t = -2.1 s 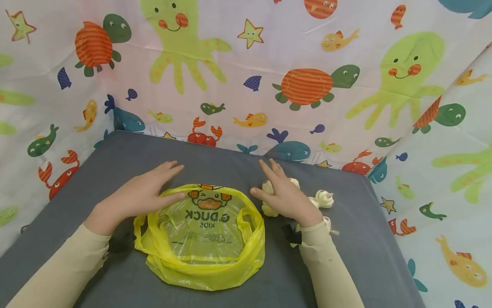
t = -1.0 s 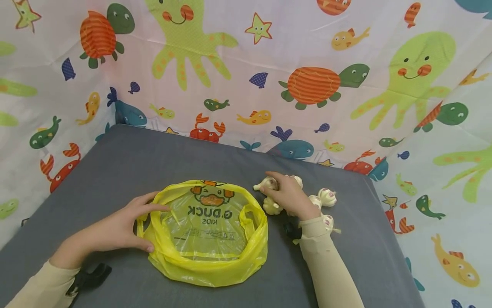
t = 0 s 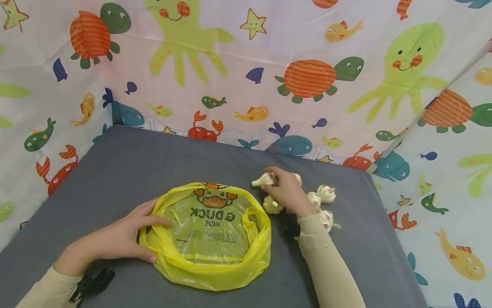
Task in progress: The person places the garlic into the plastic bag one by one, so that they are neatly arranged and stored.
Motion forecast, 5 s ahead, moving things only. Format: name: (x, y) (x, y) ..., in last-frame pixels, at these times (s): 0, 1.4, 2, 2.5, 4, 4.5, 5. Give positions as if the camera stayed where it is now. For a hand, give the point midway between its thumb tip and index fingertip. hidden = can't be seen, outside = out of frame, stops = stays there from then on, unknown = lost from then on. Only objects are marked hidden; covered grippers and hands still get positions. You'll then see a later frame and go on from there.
white garlic bulb: (267, 180) (263, 170) (246, 176) (226, 192) (218, 207) stops
right hand: (264, 177) (264, 167) (246, 175) (226, 190) (217, 203) stops

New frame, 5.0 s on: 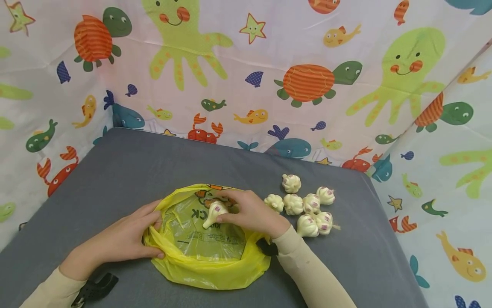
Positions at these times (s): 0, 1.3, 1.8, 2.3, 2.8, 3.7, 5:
white garlic bulb: (216, 211) (220, 222) stops
white garlic bulb: (274, 204) (274, 204) (274, 204) (273, 205) (273, 205) (273, 201) (267, 185)
right hand: (217, 206) (251, 190) (264, 192) (264, 198) (264, 201) (265, 197) (262, 185)

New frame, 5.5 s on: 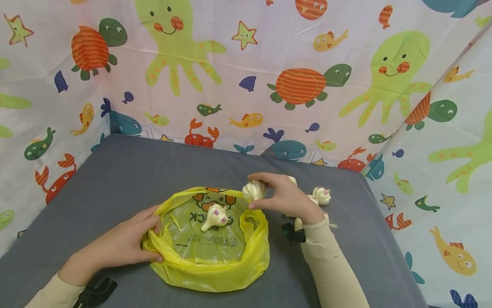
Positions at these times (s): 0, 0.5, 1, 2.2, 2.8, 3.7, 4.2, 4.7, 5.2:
white garlic bulb: (254, 192) (244, 198) (235, 205) (226, 212) stops
right hand: (250, 192) (240, 199) (232, 207) (220, 210) (217, 214) (220, 204) (227, 201) (236, 190) (247, 182)

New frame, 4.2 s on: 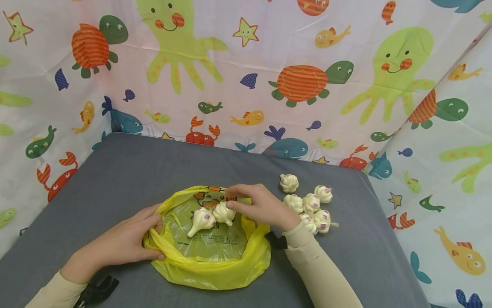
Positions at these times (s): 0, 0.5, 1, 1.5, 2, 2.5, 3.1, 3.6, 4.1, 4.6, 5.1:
white garlic bulb: (289, 183) (289, 183) (289, 183) (289, 183) (289, 183) (289, 183) (289, 183) (289, 183) (283, 184) (278, 185) (278, 186)
right hand: (228, 199) (238, 188) (248, 180) (258, 173) (269, 168) (272, 169) (276, 170) (277, 172) (276, 177) (275, 182) (275, 182)

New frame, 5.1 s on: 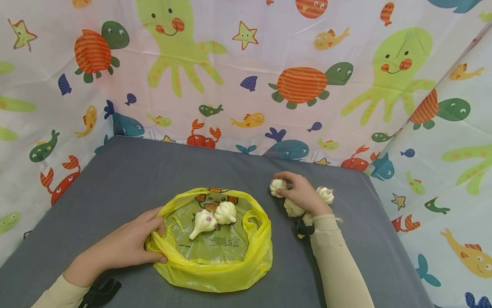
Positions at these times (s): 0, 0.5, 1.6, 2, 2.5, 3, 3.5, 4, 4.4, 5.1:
white garlic bulb: (278, 187) (278, 186) (275, 186) (273, 186) (271, 185) (266, 187) (259, 190) (250, 197) (242, 204) (233, 212)
right hand: (276, 183) (276, 182) (273, 181) (272, 182) (270, 183) (265, 185) (259, 189) (249, 196) (242, 203) (232, 211)

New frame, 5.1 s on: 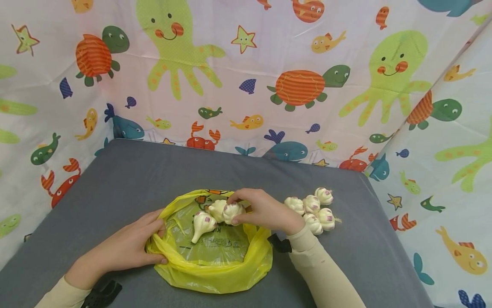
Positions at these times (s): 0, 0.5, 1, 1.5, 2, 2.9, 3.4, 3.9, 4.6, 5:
white garlic bulb: (233, 213) (231, 214) (228, 217) (225, 221) stops
right hand: (232, 212) (229, 213) (226, 215) (224, 219) (225, 219) (233, 209) (243, 201) (256, 192) (290, 174) (309, 171)

